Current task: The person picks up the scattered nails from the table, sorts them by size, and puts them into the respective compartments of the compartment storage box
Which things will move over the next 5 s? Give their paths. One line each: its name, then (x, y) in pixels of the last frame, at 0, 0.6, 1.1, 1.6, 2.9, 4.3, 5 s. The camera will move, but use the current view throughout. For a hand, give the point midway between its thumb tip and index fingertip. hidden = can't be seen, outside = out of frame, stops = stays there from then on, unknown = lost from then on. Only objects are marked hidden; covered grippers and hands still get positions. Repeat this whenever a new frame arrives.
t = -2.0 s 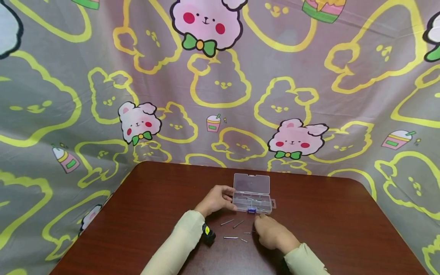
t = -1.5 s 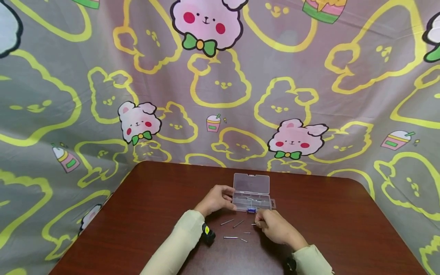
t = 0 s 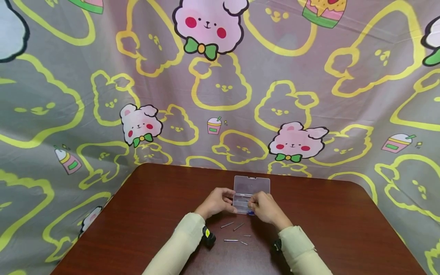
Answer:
short silver nail: (247, 236) (247, 236) (247, 236) (247, 236) (247, 236) (244, 217) hidden
right hand: (251, 208) (248, 207) (249, 210) (249, 226) (254, 236) (247, 215) (245, 207)

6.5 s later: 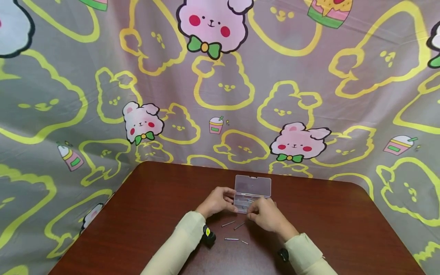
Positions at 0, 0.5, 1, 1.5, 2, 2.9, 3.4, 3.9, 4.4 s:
short silver nail: (245, 242) (245, 242) (244, 242) (243, 240) (242, 237) (244, 223) (243, 216) (245, 208) hidden
right hand: (248, 216) (246, 234) (244, 246) (246, 246) (246, 238) (248, 222) (246, 215) (246, 208) (244, 205)

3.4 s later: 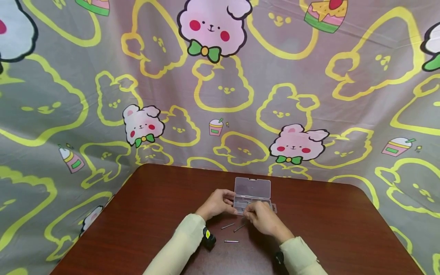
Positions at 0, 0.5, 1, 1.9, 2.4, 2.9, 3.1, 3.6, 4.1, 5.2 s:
long silver nail: (238, 229) (238, 229) (238, 229) (238, 229) (238, 229) (238, 229) (238, 229) (238, 230) (238, 229) (249, 206)
right hand: (246, 216) (245, 209) (244, 206) (244, 208) (245, 207) (243, 218) (241, 222) (242, 231) (245, 230) (255, 206)

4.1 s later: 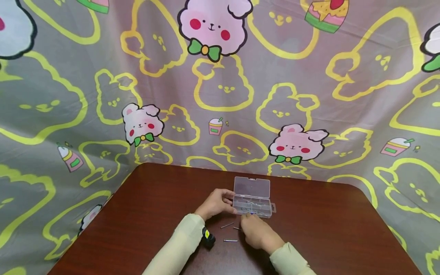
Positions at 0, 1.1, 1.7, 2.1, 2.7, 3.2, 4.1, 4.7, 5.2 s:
long silver nail: (238, 228) (249, 206) (255, 203) (258, 204) (258, 205) hidden hidden hidden hidden
right hand: (244, 230) (254, 205) (259, 204) (263, 205) (262, 208) (260, 207) (241, 227) (234, 244) (240, 246)

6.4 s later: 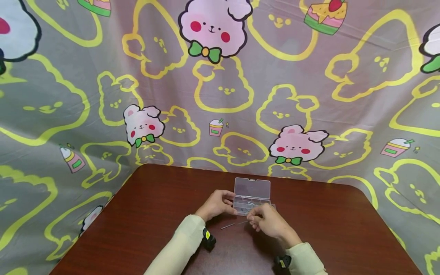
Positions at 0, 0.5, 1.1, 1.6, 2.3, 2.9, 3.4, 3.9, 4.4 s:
long silver nail: (243, 222) (252, 212) (259, 206) (259, 207) hidden hidden hidden hidden hidden
long silver nail: (228, 226) (228, 226) (228, 226) (228, 226) (228, 226) (228, 226) (228, 227) (230, 225) (234, 217)
right hand: (248, 220) (257, 211) (265, 207) (265, 209) (249, 215) (235, 221) (234, 228) (241, 229) (238, 220)

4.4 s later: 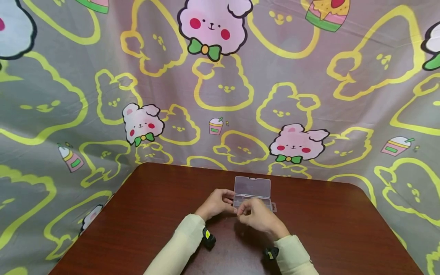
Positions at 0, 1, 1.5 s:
long silver nail: (234, 216) (248, 204) (257, 203)
right hand: (238, 219) (252, 205) (261, 204)

